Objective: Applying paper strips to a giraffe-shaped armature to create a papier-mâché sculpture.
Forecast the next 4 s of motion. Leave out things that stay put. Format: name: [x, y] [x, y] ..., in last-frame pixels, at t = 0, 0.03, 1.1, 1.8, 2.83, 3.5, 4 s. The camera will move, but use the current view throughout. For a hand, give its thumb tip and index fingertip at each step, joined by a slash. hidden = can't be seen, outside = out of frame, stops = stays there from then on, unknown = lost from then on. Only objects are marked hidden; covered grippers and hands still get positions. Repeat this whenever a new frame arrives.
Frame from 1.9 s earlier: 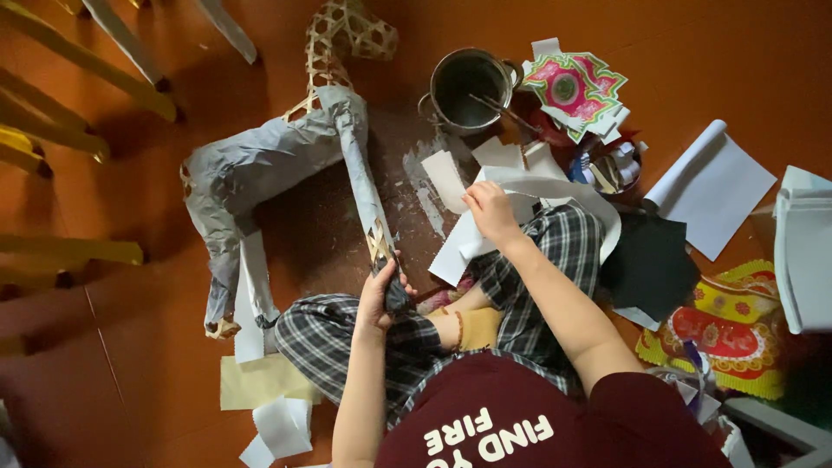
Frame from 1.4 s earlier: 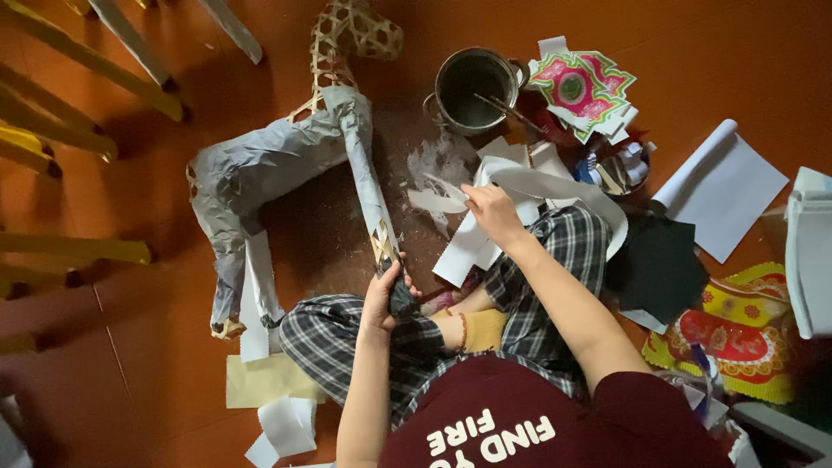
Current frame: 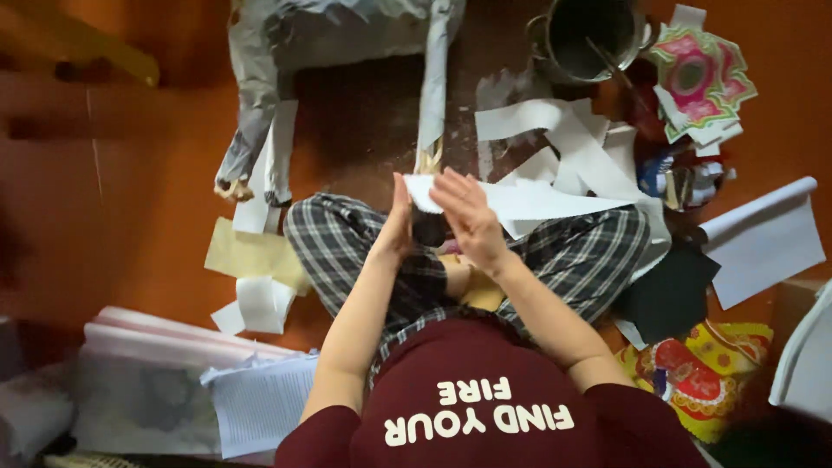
giraffe-shaped armature: [345, 26] [343, 30] [344, 55] [354, 31] [352, 36] [348, 42] [352, 44]
long white paper strip: [520, 202] [519, 204] [508, 210] [516, 211] [418, 122] [466, 170] [434, 163]
left hand: [396, 173]/[421, 168] [388, 176]/[412, 169] [408, 221]/[401, 201] [447, 224]/[424, 197] [492, 149]/[513, 120] [451, 214]/[414, 186] [446, 226]/[422, 191]
right hand: [444, 203]/[430, 187] [438, 209]/[422, 194] [445, 218]/[450, 236] [431, 211]/[437, 194] [433, 206]/[445, 194] [504, 197]/[499, 206] [416, 183]/[421, 192]

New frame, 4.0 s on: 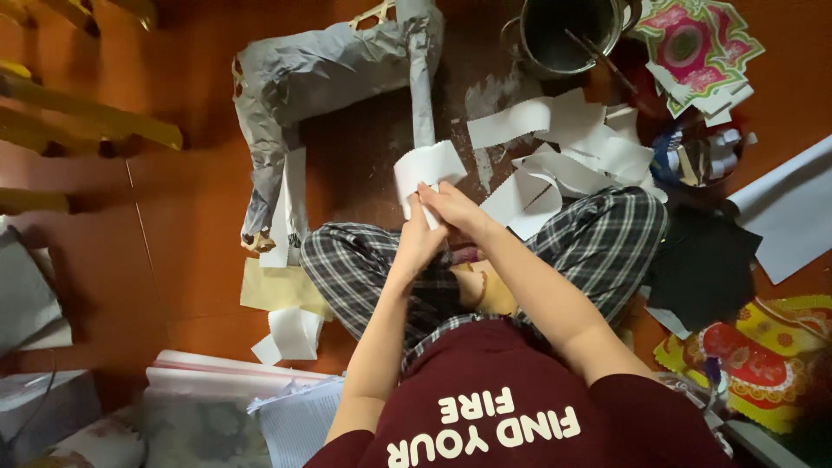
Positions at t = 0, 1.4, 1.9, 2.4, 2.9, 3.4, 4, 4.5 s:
giraffe-shaped armature: [335, 68] [322, 51] [325, 58] [326, 65] [314, 69] [316, 69] [322, 70] [324, 58]
long white paper strip: [430, 166] [496, 72] [476, 145] [402, 180] [414, 67] [454, 140] [387, 128] [455, 110]
left hand: [449, 225]/[422, 194] [497, 156]/[495, 78] [440, 186]/[410, 165] [451, 197]/[398, 157] [444, 121]/[431, 70] [429, 173]/[398, 150] [405, 127]/[354, 86] [423, 113]/[387, 86]
right hand: [416, 188]/[424, 196] [423, 181]/[424, 188] [443, 183]/[440, 199] [403, 157]/[397, 149] [415, 178]/[425, 147] [440, 169]/[436, 179] [413, 128]/[403, 131] [437, 121]/[453, 144]

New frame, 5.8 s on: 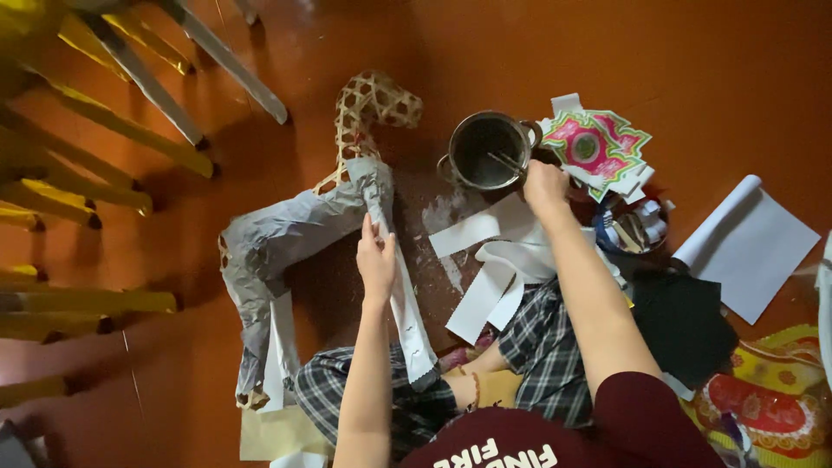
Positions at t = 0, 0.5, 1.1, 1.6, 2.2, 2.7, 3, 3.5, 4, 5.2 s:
giraffe-shaped armature: [302, 221] [297, 230] [304, 228] [308, 232] [309, 230] [311, 231] [311, 233] [306, 223] [289, 197] [337, 175]
long white paper strip: [403, 306] [403, 322] [390, 295] [389, 293] [394, 303] [393, 292] [398, 302] [395, 298] [471, 186] [471, 186]
glue brush: [512, 165] [467, 196] [425, 236] [463, 198] [512, 150] stops
left hand: [391, 237]/[366, 213] [387, 231]/[384, 213] [369, 238]/[366, 220] [387, 259]/[366, 224] [362, 231]/[366, 217] [368, 236]/[368, 223] [403, 243]/[383, 237] [402, 265]/[364, 240] [228, 351]/[245, 340] [335, 314]/[345, 301]
right hand: [531, 176]/[530, 175] [482, 230]/[483, 216] [455, 244]/[450, 249] [456, 232]/[446, 226] [395, 245]/[400, 244] [405, 238]/[408, 247] [410, 243]/[415, 243] [379, 218]/[380, 217] [411, 306]/[397, 315] [505, 357]/[479, 361]

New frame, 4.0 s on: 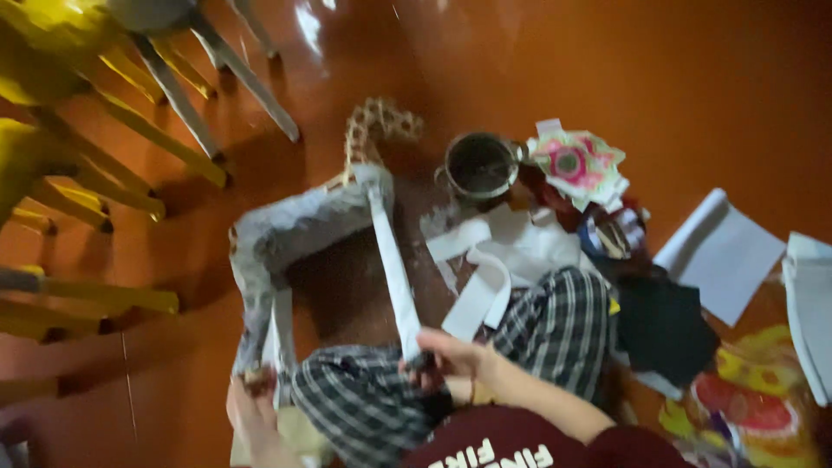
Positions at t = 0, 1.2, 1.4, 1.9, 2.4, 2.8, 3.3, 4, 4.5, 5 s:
giraffe-shaped armature: [306, 224] [359, 206] stops
black paper sheet: [663, 328] [663, 328] [663, 328] [663, 328] [663, 328] [663, 328] [665, 338] [666, 338] [662, 295] [541, 321]
black paper sheets: [664, 330] [664, 330] [664, 330] [664, 330] [664, 330] [664, 330] [665, 340] [665, 343] [661, 298] [551, 323]
left hand: [234, 373]/[251, 363] [341, 340]/[352, 328] [352, 335]/[360, 326] [366, 326]/[400, 327] [399, 372]/[404, 366] [399, 363]/[403, 358] [400, 365]/[404, 359] [405, 365]/[409, 358] [411, 358]/[414, 350] [494, 357]/[489, 310]
right hand: [419, 331]/[404, 341] [513, 380]/[486, 384] [541, 391]/[514, 398] outside [558, 366]/[559, 363] [599, 357]/[614, 348] [611, 356]/[622, 365] [726, 368]/[730, 373] [663, 321]/[679, 317] [478, 331]/[482, 299]

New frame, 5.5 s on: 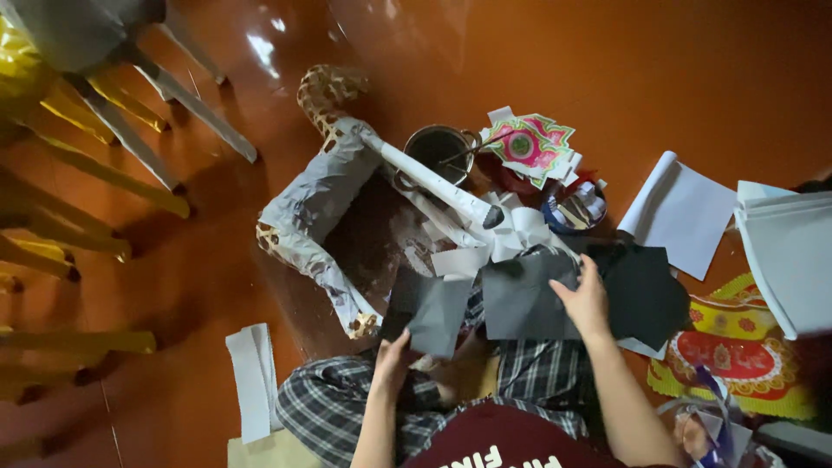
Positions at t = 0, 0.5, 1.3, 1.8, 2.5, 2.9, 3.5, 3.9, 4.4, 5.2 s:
giraffe-shaped armature: [318, 192] [318, 192] [318, 192] [318, 192] [318, 192] [318, 192] [318, 192] [318, 192] [318, 192] [338, 204]
black paper sheet: [426, 312] [431, 324] [415, 365] [403, 365] [389, 354] [359, 348] [436, 345] [399, 354] [408, 354] [366, 330]
black paper sheets: [530, 296] [639, 286] [662, 306] stops
left hand: [406, 327]/[407, 334] [405, 334]/[414, 333] [409, 366]/[413, 371] [407, 360]/[414, 369] [392, 362]/[396, 356] [366, 352]/[398, 337] [460, 381]/[444, 354] [393, 369]/[377, 361] [398, 367]/[416, 368] [393, 338]/[376, 342]
right hand: [550, 285]/[578, 256] [664, 305]/[692, 307] [403, 358]/[418, 361] [412, 334]/[413, 338] [425, 332]/[422, 316] [415, 354]/[405, 343] [463, 320]/[461, 324] [430, 340]/[417, 299] [436, 335]/[408, 303] [388, 313]/[395, 311]

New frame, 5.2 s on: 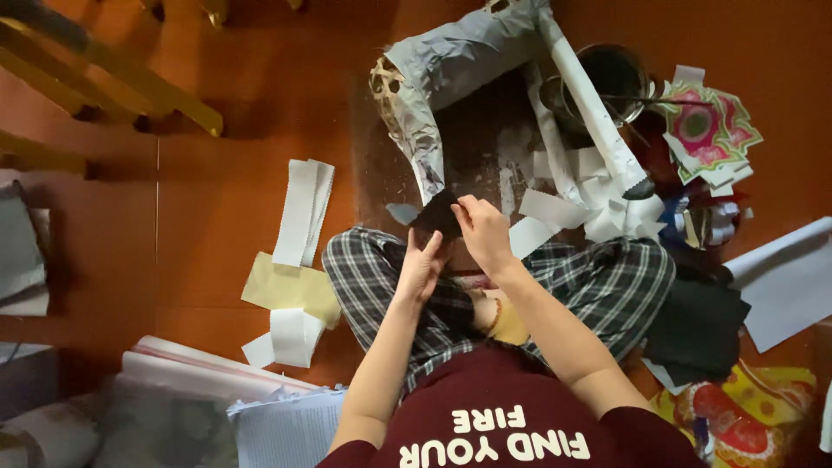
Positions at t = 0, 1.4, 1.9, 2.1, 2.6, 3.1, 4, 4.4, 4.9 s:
giraffe-shaped armature: [462, 55] [449, 70] [452, 83] [452, 88] [438, 86] [449, 76] [454, 43] [465, 40] [475, 40]
black paper sheet: [437, 218] [454, 222] [457, 231] [451, 223] [435, 243] [430, 219] [385, 205] [387, 208] [421, 210]
white paper strip: [556, 211] [556, 211] [556, 211] [556, 211] [556, 211] [556, 211] [612, 118] [573, 80] [536, 118]
left hand: [438, 231]/[412, 223] [448, 203]/[417, 185] [449, 213]/[436, 203] [443, 212]/[437, 208] [427, 217]/[433, 213] [424, 205]/[431, 213] [354, 172]/[396, 194] [358, 178]/[396, 210] [387, 178]/[429, 198]
right hand: [452, 206]/[458, 208] [487, 200]/[477, 194] [448, 226]/[444, 222] [451, 213]/[468, 197] [401, 196]/[428, 150] [424, 216]/[437, 176] [614, 116]/[614, 105] [566, 75]/[564, 83] [536, 139]/[528, 118]

